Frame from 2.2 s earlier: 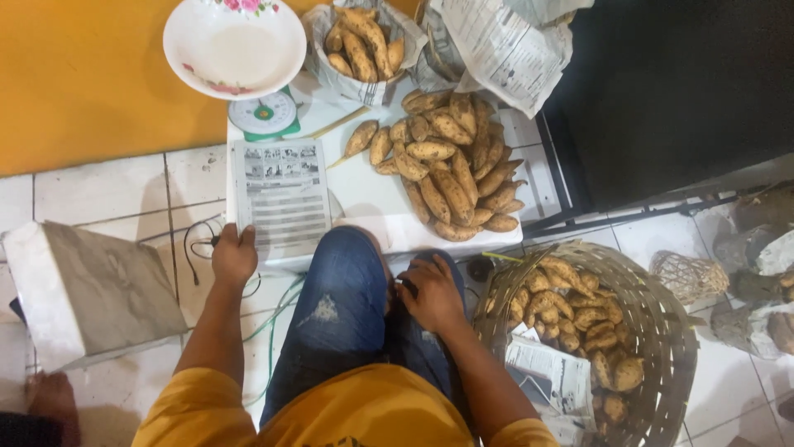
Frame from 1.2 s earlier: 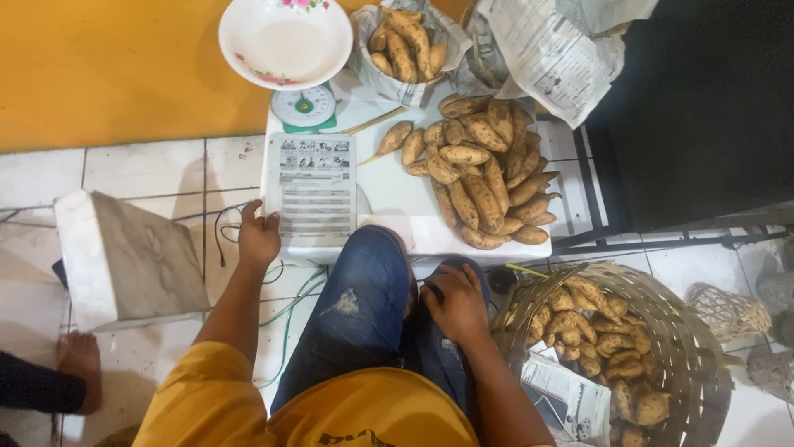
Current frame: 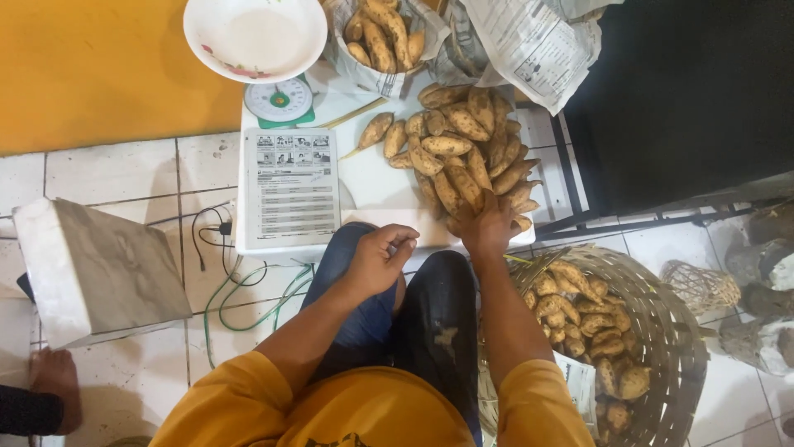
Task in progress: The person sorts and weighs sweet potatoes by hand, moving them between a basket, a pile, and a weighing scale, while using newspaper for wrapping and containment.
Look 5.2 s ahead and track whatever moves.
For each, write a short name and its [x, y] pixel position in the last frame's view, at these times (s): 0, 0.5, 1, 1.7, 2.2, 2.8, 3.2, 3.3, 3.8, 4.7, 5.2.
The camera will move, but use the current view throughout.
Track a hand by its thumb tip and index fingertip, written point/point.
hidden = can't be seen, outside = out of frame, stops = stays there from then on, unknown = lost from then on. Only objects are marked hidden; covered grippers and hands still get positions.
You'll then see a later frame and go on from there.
elongated tan sweet potato: [466, 187] [428, 213] [420, 232] [408, 229] [404, 228] [422, 206] [420, 195] [423, 196] [424, 237] [422, 235] [399, 199]
left hand: [414, 241]/[418, 234] [434, 217]/[429, 186] [422, 200]/[426, 207] [421, 199]/[415, 209] [396, 186]/[392, 200] [435, 231]/[435, 218] [432, 223]/[428, 198] [429, 226]/[425, 197] [433, 262]/[432, 252] [432, 237]/[430, 244] [396, 189]/[404, 202]
right hand: [466, 206]/[487, 191] [443, 230]/[435, 225] [443, 231]/[419, 255] [420, 238]/[407, 245] [404, 243]/[423, 222] [458, 224]/[424, 238] [451, 211]/[443, 216] [439, 209]/[450, 193] [450, 177]/[441, 201] [449, 195]/[431, 208] [398, 229]/[410, 195]

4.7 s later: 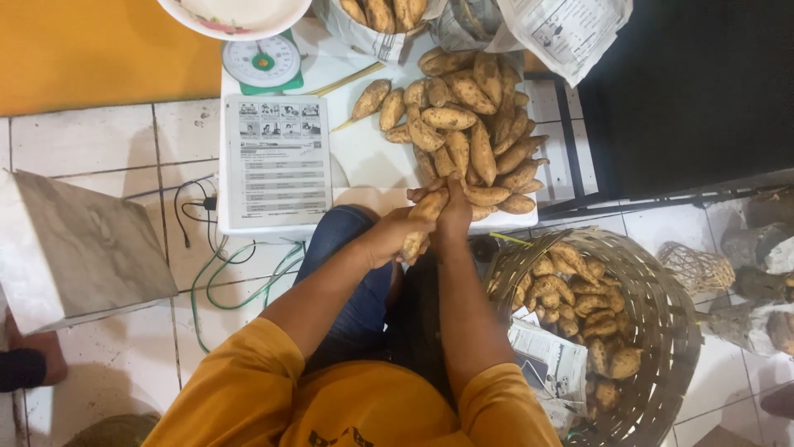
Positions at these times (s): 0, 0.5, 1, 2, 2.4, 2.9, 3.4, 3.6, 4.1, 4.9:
elongated tan sweet potato: [423, 220] [398, 180] [408, 188] [442, 203] [438, 204] [439, 214] [444, 202] [446, 200] [446, 195] [432, 187]
left hand: [434, 221]/[431, 229] [396, 169]/[404, 183] [402, 152]/[401, 154] [437, 211]/[437, 198] [441, 197]/[440, 206] [448, 199]/[435, 234] [435, 191]/[433, 213] [443, 201]/[437, 216] [446, 208]/[439, 201] [407, 163]/[411, 177]
right hand: [453, 176]/[433, 189] [397, 212]/[411, 175] [426, 205]/[423, 182] [485, 199]/[463, 193] [466, 193]/[455, 187] [471, 197]/[458, 177] [468, 194]/[456, 176] [467, 193]/[456, 175] [475, 194]/[458, 176] [456, 199]/[451, 183]

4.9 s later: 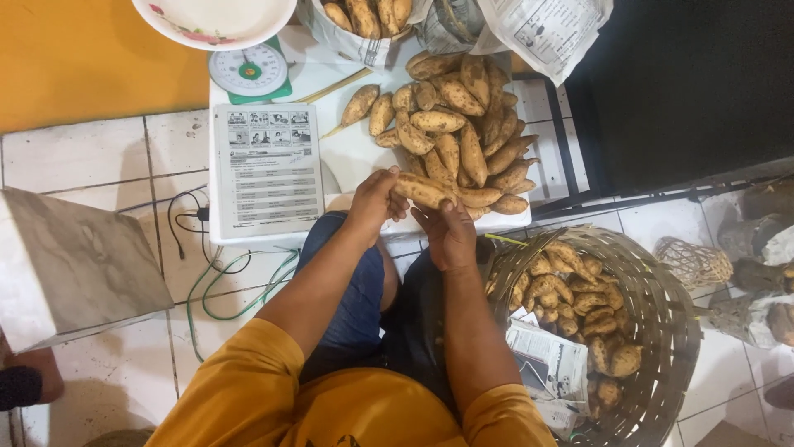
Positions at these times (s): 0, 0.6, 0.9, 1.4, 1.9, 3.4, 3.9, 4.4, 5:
elongated tan sweet potato: [423, 191] [408, 182] [409, 182] stops
left hand: [397, 168]/[401, 181] [411, 171]/[407, 164] [409, 177]/[404, 168] [409, 180]/[399, 160] [406, 184]/[397, 165] [396, 170]/[396, 158] [411, 177]/[402, 164] [419, 186]/[408, 165] [415, 185]/[404, 170]
right hand: [447, 202]/[442, 186] [398, 216]/[414, 192] [403, 214]/[418, 194] [413, 210]/[432, 187] [429, 203]/[434, 187] [430, 202]/[435, 184] [422, 209]/[439, 185] stops

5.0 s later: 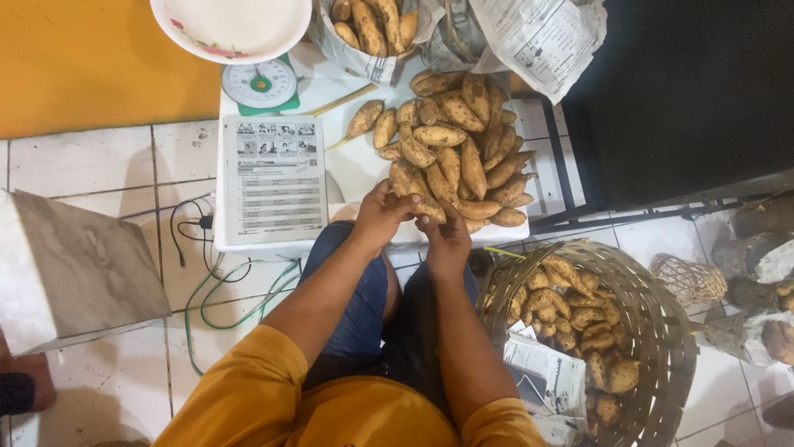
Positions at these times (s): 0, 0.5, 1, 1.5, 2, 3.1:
left hand: [417, 197]/[407, 182] [409, 196]/[400, 178] [396, 183]/[391, 167] [403, 174]/[402, 181] [413, 190]/[401, 174] [422, 201]/[417, 190]

